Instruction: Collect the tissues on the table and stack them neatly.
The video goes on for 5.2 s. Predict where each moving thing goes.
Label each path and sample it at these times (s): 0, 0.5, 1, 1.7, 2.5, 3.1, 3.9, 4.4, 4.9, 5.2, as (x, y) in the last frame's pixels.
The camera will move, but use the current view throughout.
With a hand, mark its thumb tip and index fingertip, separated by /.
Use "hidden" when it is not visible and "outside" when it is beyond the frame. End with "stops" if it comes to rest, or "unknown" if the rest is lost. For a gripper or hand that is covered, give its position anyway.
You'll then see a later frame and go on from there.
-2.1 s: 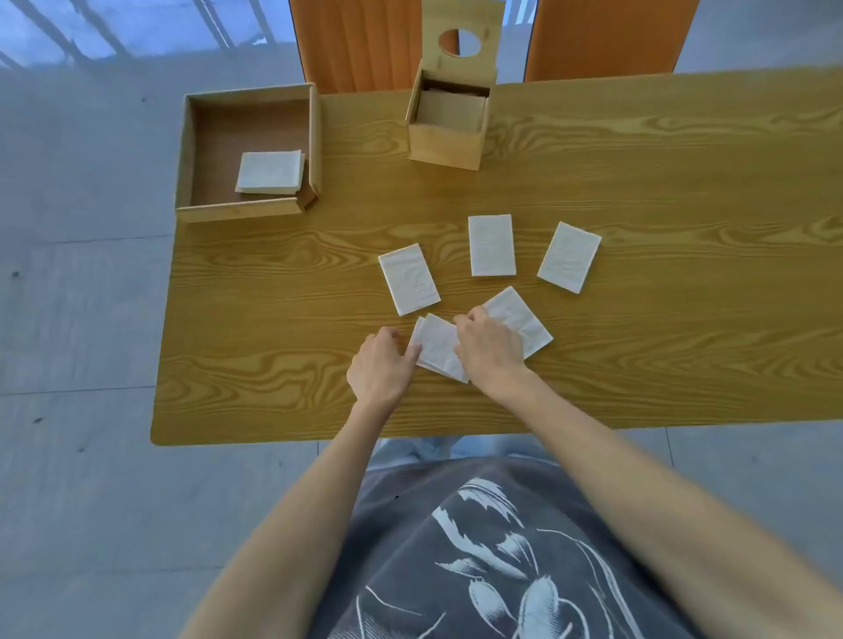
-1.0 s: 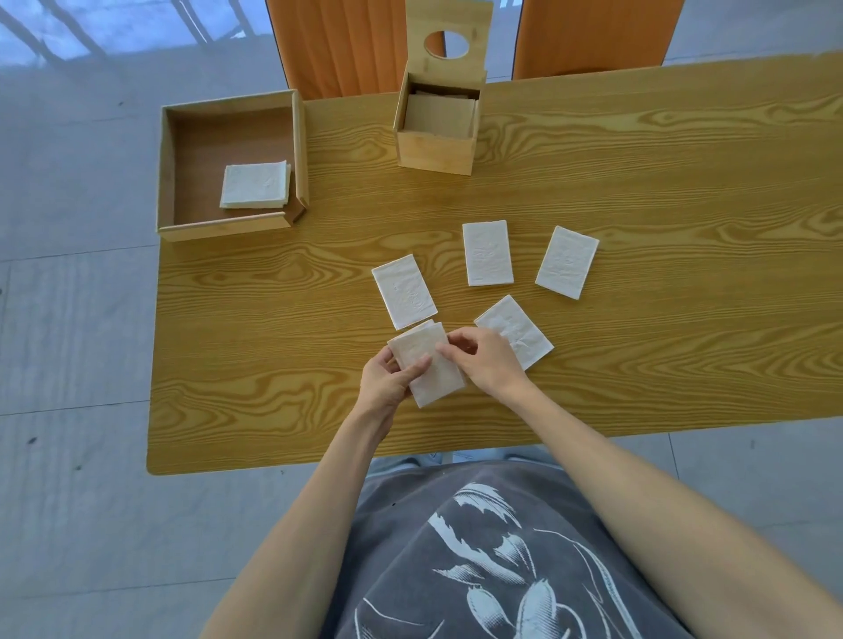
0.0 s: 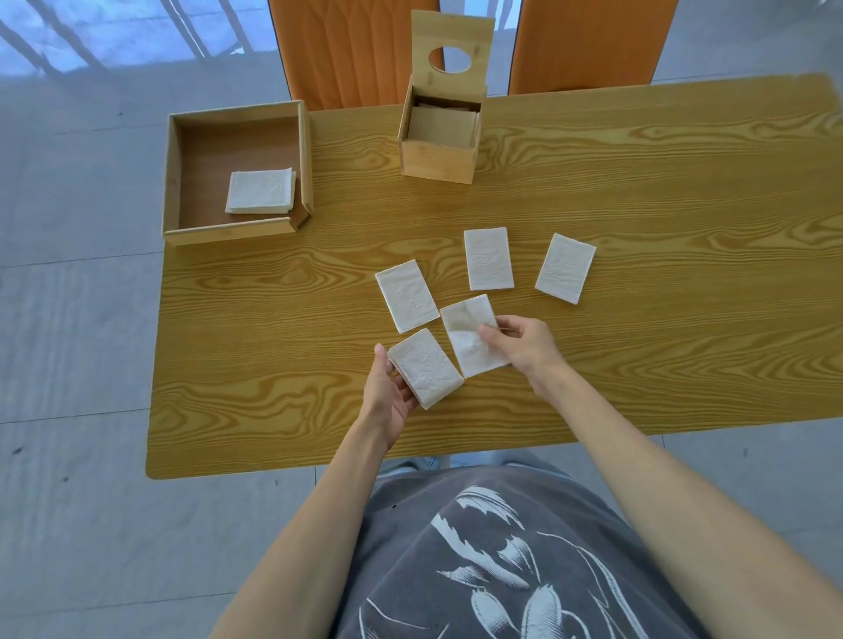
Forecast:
white folded tissue stack: (425, 368) (412, 370) (371, 347) (379, 328) (400, 323) (410, 317) (417, 316) (425, 315) (449, 306) (452, 305)
white folded tissue: (474, 335) (416, 354) hidden hidden hidden hidden hidden hidden hidden hidden
white folded tissue: (407, 295) (407, 295) (406, 295) (419, 280) (403, 320) hidden hidden hidden hidden hidden
white folded tissue: (489, 258) (489, 258) (489, 258) (489, 258) (489, 258) (484, 260) (421, 307) hidden hidden hidden
left hand: (381, 345)/(413, 351) (385, 341)/(408, 345) (361, 342)/(364, 337) (359, 324)/(357, 321) (387, 321)/(375, 313) (391, 314)/(381, 309) (397, 317)/(389, 309) (414, 310)/(394, 304) (436, 301)/(415, 293) (439, 301)/(418, 292)
right hand: (479, 329)/(480, 324) (415, 351)/(421, 345) (416, 298)/(438, 285) (435, 286)/(438, 283) (422, 310)/(435, 306) (495, 266)/(513, 262) (430, 322)/(439, 291) (451, 291)/(466, 287) (571, 272)/(595, 276) (563, 274)/(574, 279)

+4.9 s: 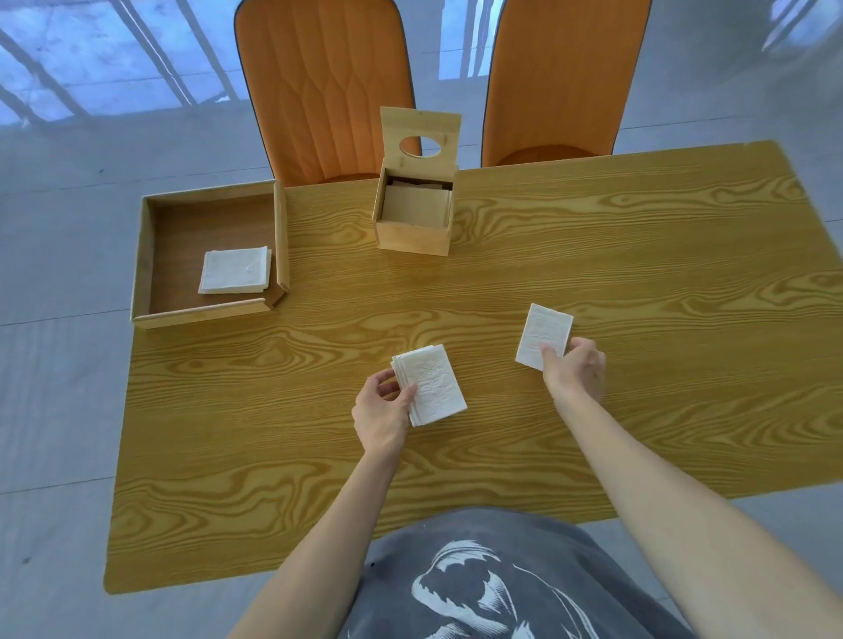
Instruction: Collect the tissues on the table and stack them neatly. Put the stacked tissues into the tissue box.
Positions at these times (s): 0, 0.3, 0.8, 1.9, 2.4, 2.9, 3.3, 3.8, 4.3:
white folded tissue stack: (429, 385) (432, 383) (432, 384) (430, 377) (431, 384) (429, 387) (429, 379) (429, 304) (418, 210)
white folded tissue: (544, 337) (537, 339) (493, 333) (436, 376) hidden hidden hidden hidden hidden
left hand: (416, 381)/(394, 372) (418, 381)/(398, 370) (418, 383)/(396, 372) (429, 389)/(417, 368) (415, 403)/(409, 380) (423, 408)/(424, 384) (418, 392)/(418, 371) (403, 294)/(397, 288) (395, 184)/(381, 183)
right hand: (550, 345)/(574, 346) (543, 346)/(554, 349) (506, 338)/(514, 333) (446, 376)/(464, 361) (446, 398)/(448, 383) (441, 405)/(436, 377) (448, 391)/(444, 376) (453, 297)/(456, 288) (445, 196)/(453, 193)

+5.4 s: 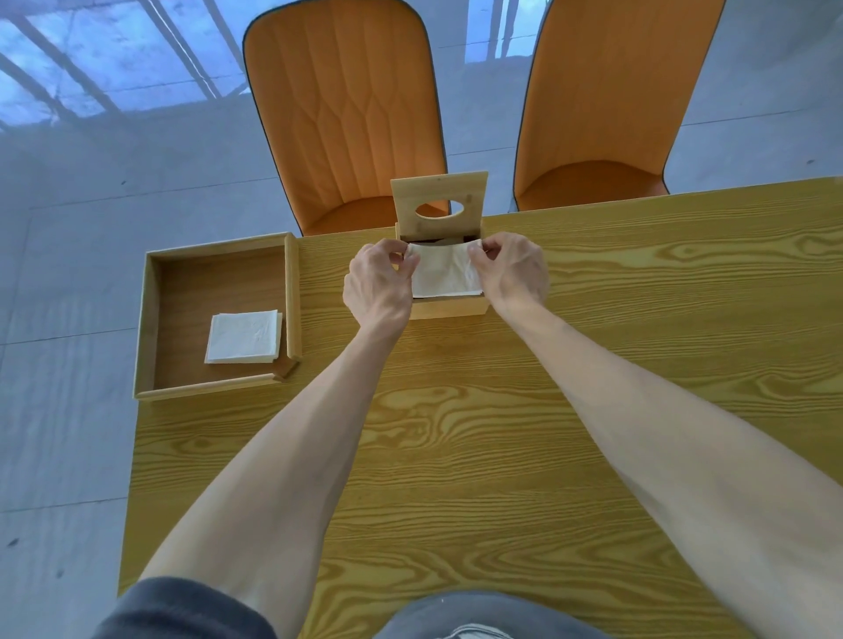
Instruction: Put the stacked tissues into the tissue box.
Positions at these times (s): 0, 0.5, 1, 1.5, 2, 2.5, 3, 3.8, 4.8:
white folded tissue stack: (244, 337) (244, 337) (244, 337) (244, 337) (235, 335) (238, 342) (228, 344) (390, 300) (439, 266)
left hand: (415, 247)/(407, 247) (412, 260)/(386, 244) (400, 298)/(386, 303) (246, 342)/(243, 344) (208, 332)/(187, 320) (222, 344)/(210, 336) (208, 348)/(205, 339) (361, 290)/(352, 284) (409, 248)/(396, 245)
right hand: (475, 241)/(478, 255) (471, 251)/(492, 236) (465, 262)/(469, 260) (324, 338)/(335, 336) (230, 348)/(249, 347) (242, 343)/(264, 333) (246, 335)/(262, 291) (419, 289)/(432, 283) (471, 244)/(485, 235)

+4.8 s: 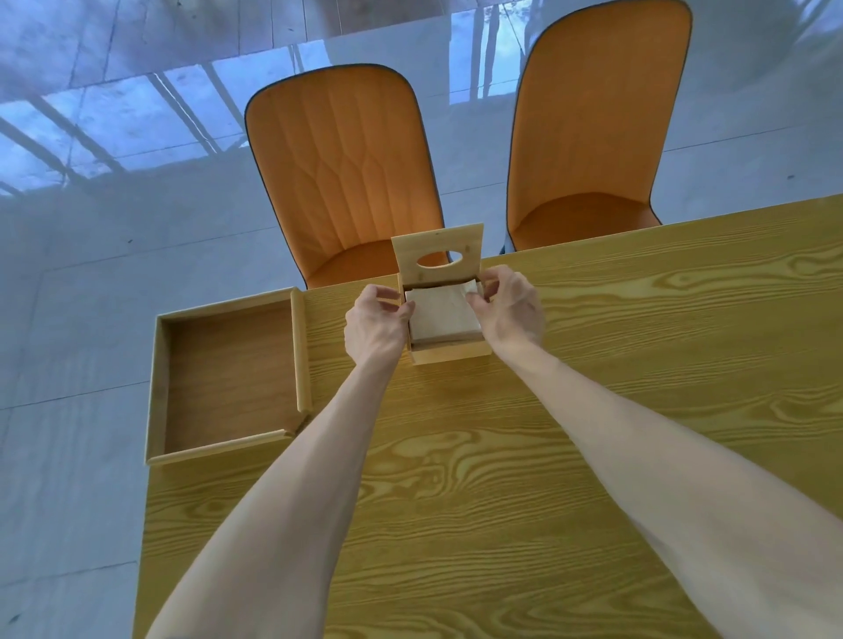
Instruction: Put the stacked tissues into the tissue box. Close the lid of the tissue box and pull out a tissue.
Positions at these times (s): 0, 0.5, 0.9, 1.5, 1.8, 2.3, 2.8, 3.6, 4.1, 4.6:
wooden tissue box lid with oval hole: (439, 257) (439, 257) (443, 272) (444, 302) (443, 306) stops
left hand: (412, 298)/(399, 296) (390, 215)/(391, 249) (407, 247)/(412, 267) (422, 320)/(395, 309) (424, 326)/(394, 308) stops
right hand: (472, 290)/(484, 279) (491, 194)/(481, 232) (477, 244)/(487, 256) (476, 311)/(499, 289) (475, 318)/(497, 293) (465, 307)/(471, 284) (439, 299)/(443, 290) (433, 299)/(440, 293) (436, 306)/(440, 295) (454, 285)/(459, 277)

